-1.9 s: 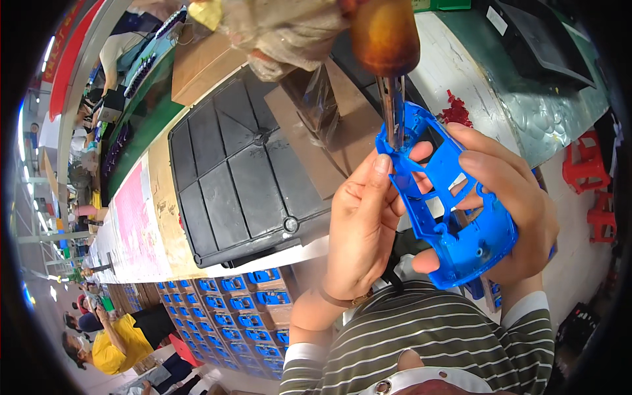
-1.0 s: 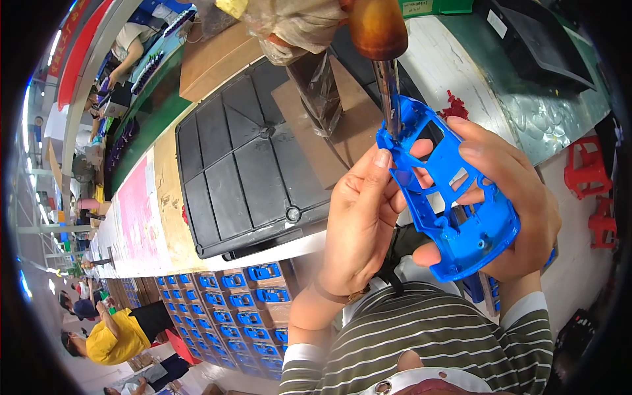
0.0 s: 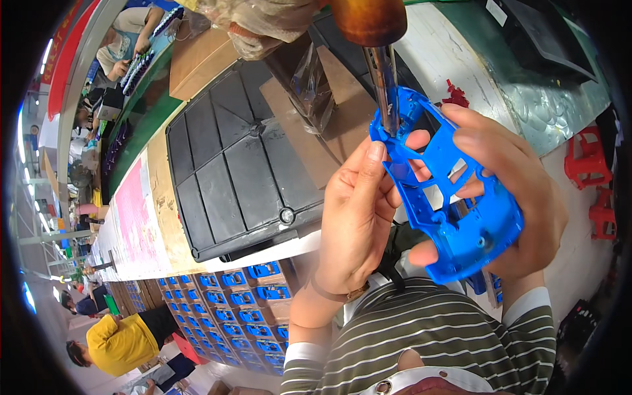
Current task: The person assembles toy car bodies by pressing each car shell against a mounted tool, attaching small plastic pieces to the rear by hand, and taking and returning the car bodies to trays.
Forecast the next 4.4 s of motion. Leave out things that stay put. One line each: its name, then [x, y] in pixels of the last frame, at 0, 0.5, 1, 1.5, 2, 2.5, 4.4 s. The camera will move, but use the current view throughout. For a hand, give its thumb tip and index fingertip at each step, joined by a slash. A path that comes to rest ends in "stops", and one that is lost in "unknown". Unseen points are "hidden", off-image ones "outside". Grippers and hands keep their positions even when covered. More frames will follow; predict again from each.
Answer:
blue toy car shell: [447, 186] [452, 193] [457, 217] [462, 232] [450, 187] [455, 191] [464, 258]
left hand: [373, 144]/[409, 130] [379, 147]/[414, 134] [393, 167]/[426, 151] [421, 194]/[432, 160] [395, 147]/[411, 127] [389, 150]/[404, 124] [408, 220]/[391, 199]
right hand: [416, 253]/[459, 139] [415, 272]/[472, 150] [454, 252]/[478, 207] [451, 295]/[491, 246] [428, 250]/[469, 167] [430, 270]/[472, 166] [452, 311]/[487, 268]

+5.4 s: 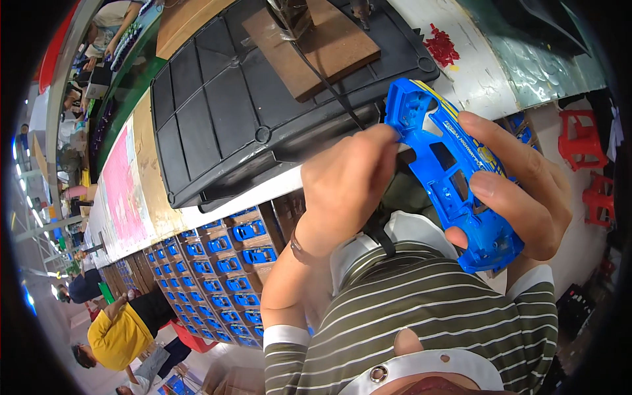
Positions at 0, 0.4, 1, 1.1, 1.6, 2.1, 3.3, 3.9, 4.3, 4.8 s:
blue toy car shell: [452, 173] [454, 168] [450, 173] [449, 171] [435, 171] [342, 232] [270, 290] [267, 296] [268, 295] [265, 286]
left hand: [387, 147]/[393, 132] [386, 152]/[396, 129] [386, 153]/[396, 129] [386, 150]/[388, 135] [365, 133]/[370, 128] [313, 179]/[326, 163] [302, 289]/[267, 258] [289, 284]/[278, 296] [285, 282]/[282, 297] [286, 270]/[281, 287]
right hand: [448, 236]/[477, 173] [451, 234]/[480, 172] [448, 237]/[475, 175] [450, 238]/[480, 177] [450, 246]/[469, 184] [385, 285]/[384, 213] [313, 268]/[272, 264] [314, 251]/[280, 246] [331, 249]/[303, 240] [341, 245]/[321, 234]

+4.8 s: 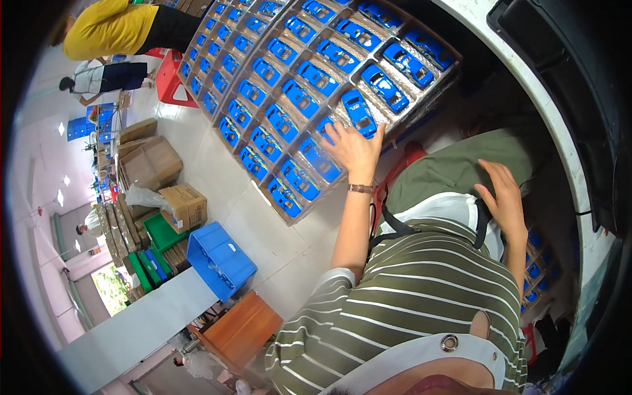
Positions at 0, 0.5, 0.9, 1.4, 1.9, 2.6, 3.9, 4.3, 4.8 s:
blue toy car shell: [329, 129] [342, 142] [346, 141] [358, 120] [506, 159] [548, 210] [572, 206] [563, 199] [575, 219]
left hand: [381, 127]/[349, 130] [334, 133]/[331, 126] [338, 139]/[348, 129] [351, 143]/[346, 108] [518, 140]/[513, 150] [559, 216]/[560, 214] [575, 210]/[577, 171] [572, 186]/[577, 186] [591, 205]/[584, 210]
right hand: [481, 188]/[485, 162] [489, 194]/[494, 171] [495, 193]/[500, 171] [505, 197]/[511, 175] [516, 250]/[549, 210] [532, 244]/[564, 226] [546, 250]/[587, 227] [607, 257]/[611, 253] [612, 209]/[612, 210]

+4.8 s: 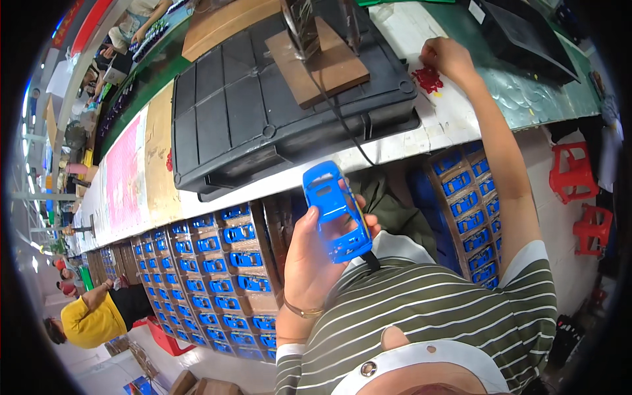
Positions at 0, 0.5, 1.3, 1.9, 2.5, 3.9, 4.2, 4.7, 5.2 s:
blue toy car shell: [336, 212] [348, 199] [358, 200] [354, 202] [341, 199] [329, 205] [351, 202] [388, 223] [431, 151]
small red plastic piece: hidden hidden [403, 160] [385, 167] [369, 200] hidden [372, 202] [377, 238] [421, 138]
left hand: [307, 208]/[344, 184] [315, 182]/[362, 173] [327, 180]/[367, 179] [324, 183]/[362, 180] [304, 188]/[335, 180] [298, 204]/[333, 184] [308, 191]/[348, 180] [374, 196]/[423, 213] [408, 209]/[366, 140]
right hand: [427, 57]/[430, 56] [449, 41]/[443, 34] [408, 159]/[397, 149] [394, 159]/[380, 159] [374, 197]/[368, 189] [370, 205]/[369, 193] [380, 204]/[380, 189] [401, 229]/[387, 182] [435, 179]/[441, 129]

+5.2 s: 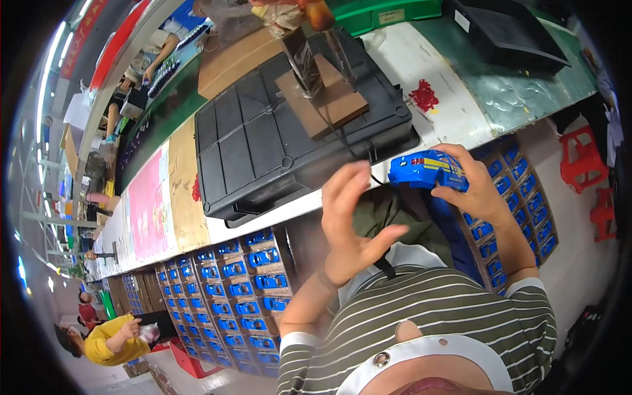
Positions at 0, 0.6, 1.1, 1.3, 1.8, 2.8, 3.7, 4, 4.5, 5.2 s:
blue toy car shell: [428, 171] [415, 154] [403, 107] [395, 101] [392, 97] stops
left hand: [406, 225]/[365, 172] [365, 132]/[367, 121] [349, 112]/[373, 103] [340, 111]/[367, 102] [336, 111]/[365, 103] [335, 111]/[366, 102] [334, 108]/[367, 105] stops
right hand: [434, 195]/[435, 150] [438, 198]/[443, 134] [400, 143]/[425, 59] [393, 128]/[423, 55] [394, 130]/[428, 48] [404, 119]/[441, 48] [398, 115]/[439, 49] [399, 121]/[439, 49] [400, 122]/[441, 52] [398, 105]/[441, 51]

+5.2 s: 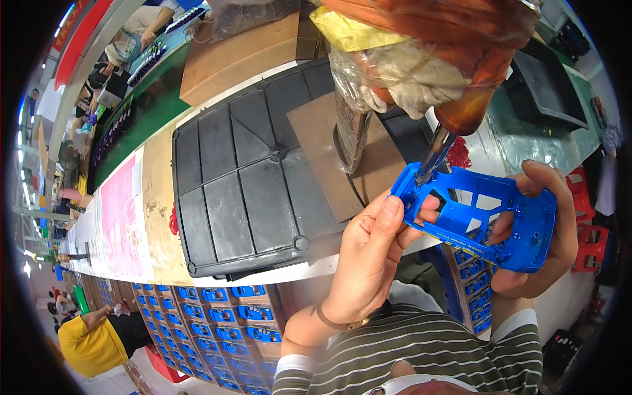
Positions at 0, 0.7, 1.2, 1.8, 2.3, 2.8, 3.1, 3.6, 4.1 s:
blue toy car shell: [474, 216] [461, 247] [376, 313] [391, 277] [384, 274] [392, 278] [379, 288] [379, 286] [369, 293]
small red plastic piece: hidden hidden hidden hidden hidden hidden [153, 246] [174, 225] [169, 246]
left hand: [392, 196]/[428, 192] [419, 254]/[409, 207] [347, 335]/[329, 302] [184, 224]/[187, 222] [181, 221]/[180, 220] [163, 231]/[166, 228] [151, 252]/[152, 248] [170, 229]/[170, 228] [166, 253]/[166, 243]
right hand: [510, 298]/[532, 157] [517, 272]/[508, 204] [414, 288]/[383, 291] [408, 274]/[388, 267] [397, 275]/[380, 259] [410, 282]/[389, 251] [400, 295]/[377, 264] [402, 292]/[378, 263] [392, 303]/[371, 264]

